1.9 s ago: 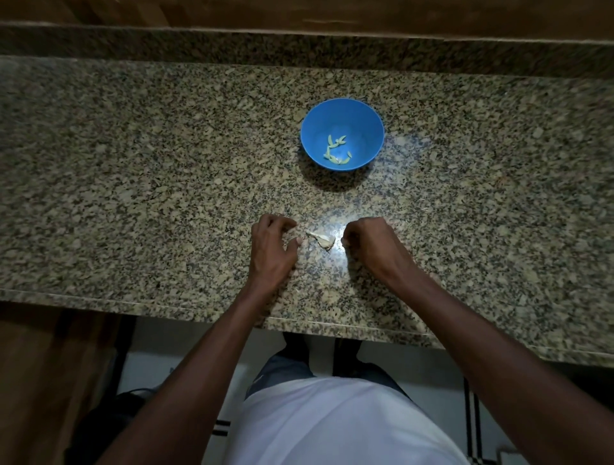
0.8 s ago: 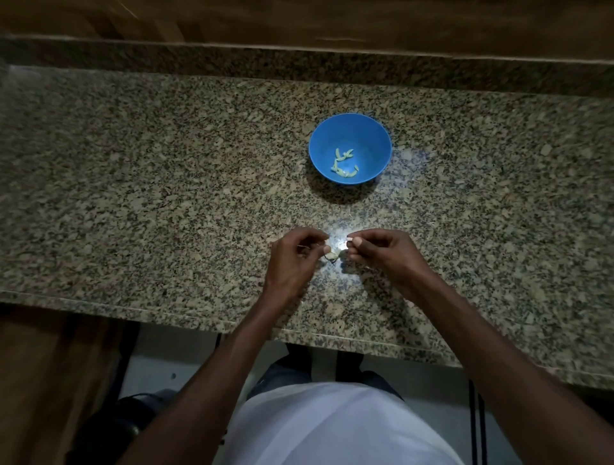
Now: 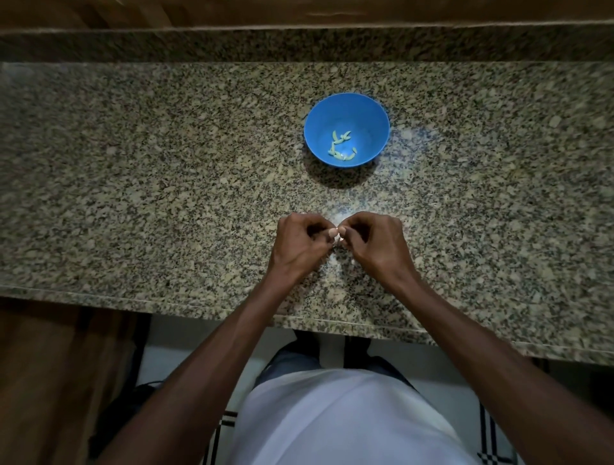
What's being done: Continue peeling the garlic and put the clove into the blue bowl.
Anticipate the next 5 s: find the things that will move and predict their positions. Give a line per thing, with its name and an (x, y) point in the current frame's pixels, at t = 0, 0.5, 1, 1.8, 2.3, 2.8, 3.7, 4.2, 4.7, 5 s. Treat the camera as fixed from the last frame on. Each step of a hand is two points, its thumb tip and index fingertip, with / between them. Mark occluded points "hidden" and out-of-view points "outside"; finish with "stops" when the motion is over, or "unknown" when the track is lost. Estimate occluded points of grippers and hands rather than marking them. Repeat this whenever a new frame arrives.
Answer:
small garlic clove: (338, 230) (340, 223) (337, 221) (335, 226) (340, 222) (345, 240) (352, 236) (345, 238) stops
left hand: (331, 233)/(333, 229) (334, 225)/(334, 222) (334, 225)/(331, 222) (334, 230)/(331, 229) (336, 222)/(340, 230) (331, 243)/(324, 241) (351, 237)/(346, 236) (345, 238)/(347, 242) (340, 233)/(346, 243) (337, 233)/(335, 235)
right hand: (344, 226)/(342, 228) (347, 221)/(343, 219) (342, 222)/(340, 221) (341, 224)/(338, 225) (344, 230)/(342, 222) (356, 250)/(343, 238) (354, 237)/(361, 226) (351, 241)/(347, 235) stops

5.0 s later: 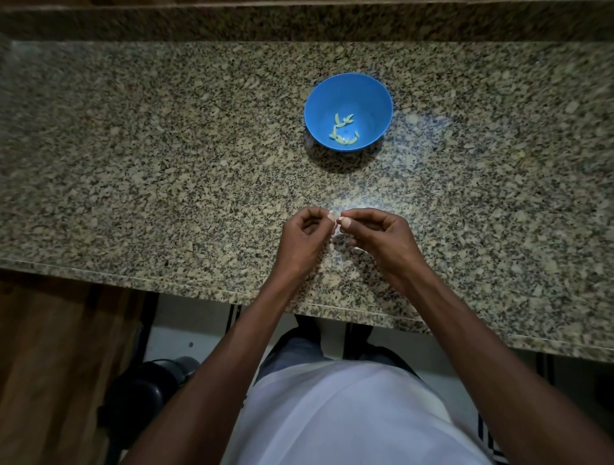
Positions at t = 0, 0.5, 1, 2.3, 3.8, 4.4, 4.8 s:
left hand: (332, 218)/(331, 220) (338, 224)/(335, 221) (338, 226)/(333, 227) (299, 231)/(306, 227) (293, 235)/(300, 219) (274, 244)/(288, 226) (271, 246)/(289, 227)
right hand: (344, 224)/(344, 217) (344, 226)/(344, 222) (343, 230)/(344, 227) (346, 223)/(348, 216) (340, 247)/(327, 239) (322, 245)/(316, 237) (312, 264)/(303, 250)

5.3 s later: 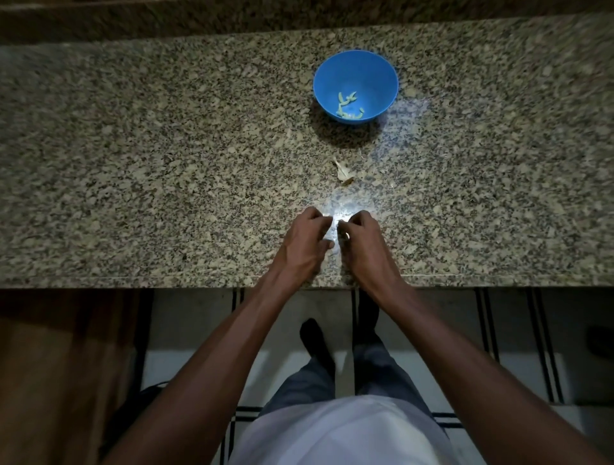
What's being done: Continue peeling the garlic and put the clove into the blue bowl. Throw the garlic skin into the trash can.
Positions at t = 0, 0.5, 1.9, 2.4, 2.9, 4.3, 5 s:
papery garlic skin scraps: (341, 228) hidden hidden (200, 270) outside (134, 460) hidden
left hand: (331, 242)/(327, 225) (313, 240)/(318, 220) (314, 226)/(316, 231) (178, 299)/(175, 295) outside outside (115, 464)/(117, 458)
right hand: (348, 241)/(344, 240) (359, 239)/(359, 246) (354, 234)/(350, 235) (199, 273)/(202, 280) outside (135, 454)/(127, 456) (102, 450)/(115, 434)

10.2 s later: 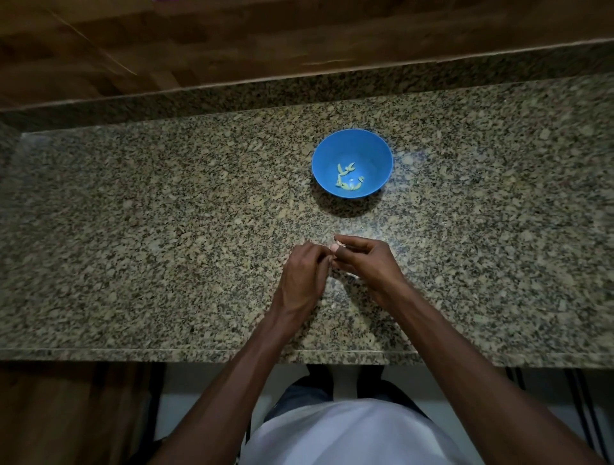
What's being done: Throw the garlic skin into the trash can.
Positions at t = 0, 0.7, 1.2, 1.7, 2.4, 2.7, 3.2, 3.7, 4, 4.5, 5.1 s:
garlic bulb remnant with stem: (334, 250) (332, 261) (354, 258) (351, 264) (362, 263) (359, 268) stops
slender garlic clove: hidden hidden hidden hidden hidden hidden hidden hidden hidden (385, 248) (364, 254)
thin pale garlic piece: hidden hidden (319, 259) (330, 255) (346, 249) hidden hidden hidden hidden hidden hidden
left hand: (326, 255)/(329, 254) (320, 256)/(324, 259) (316, 259)/(314, 255) (347, 257)/(337, 251) (359, 254)/(361, 242) (360, 253)/(358, 249) (326, 261)/(322, 248) (325, 262)/(320, 249) (325, 263)/(320, 249) (323, 259)/(320, 248) (355, 255)/(356, 253)
right hand: (330, 247)/(332, 238) (336, 255)/(339, 245) (364, 249)/(360, 237) (354, 258)/(353, 252) (371, 256)/(369, 248) (368, 262)/(366, 255) (379, 257)/(385, 264) (381, 257)/(384, 266) (376, 257)/(384, 266) (390, 249)/(388, 246) (370, 257)/(366, 255)

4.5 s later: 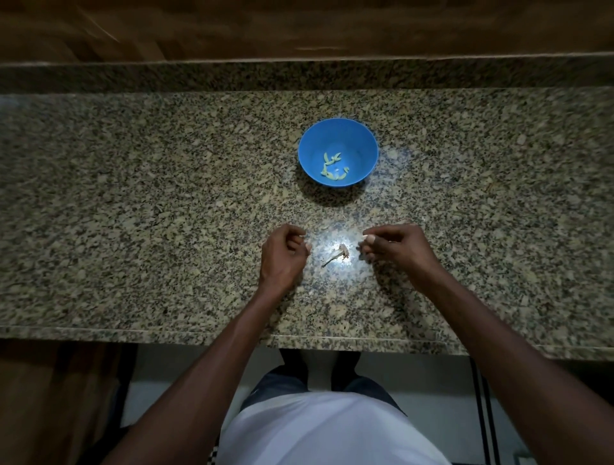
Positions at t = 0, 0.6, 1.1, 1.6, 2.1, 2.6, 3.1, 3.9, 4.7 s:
slender garlic clove: (365, 238) (344, 243) (349, 241) (353, 240) (357, 239) (345, 238) (338, 235) (334, 231) (329, 234)
left hand: (304, 246)/(302, 235) (336, 243)/(336, 241) (300, 242)/(298, 232) (297, 246)/(294, 236) (310, 237)/(309, 230) (335, 237)/(339, 233) (337, 233)/(333, 236) (325, 230)/(325, 232) (325, 233)/(325, 233)
right hand: (370, 239)/(367, 236) (350, 245)/(346, 244) (365, 245)/(367, 251) (358, 245)/(360, 248) (363, 242)/(359, 238) (347, 241)/(348, 240) (342, 232)/(342, 233) (339, 234)/(339, 233) (331, 241)/(333, 238)

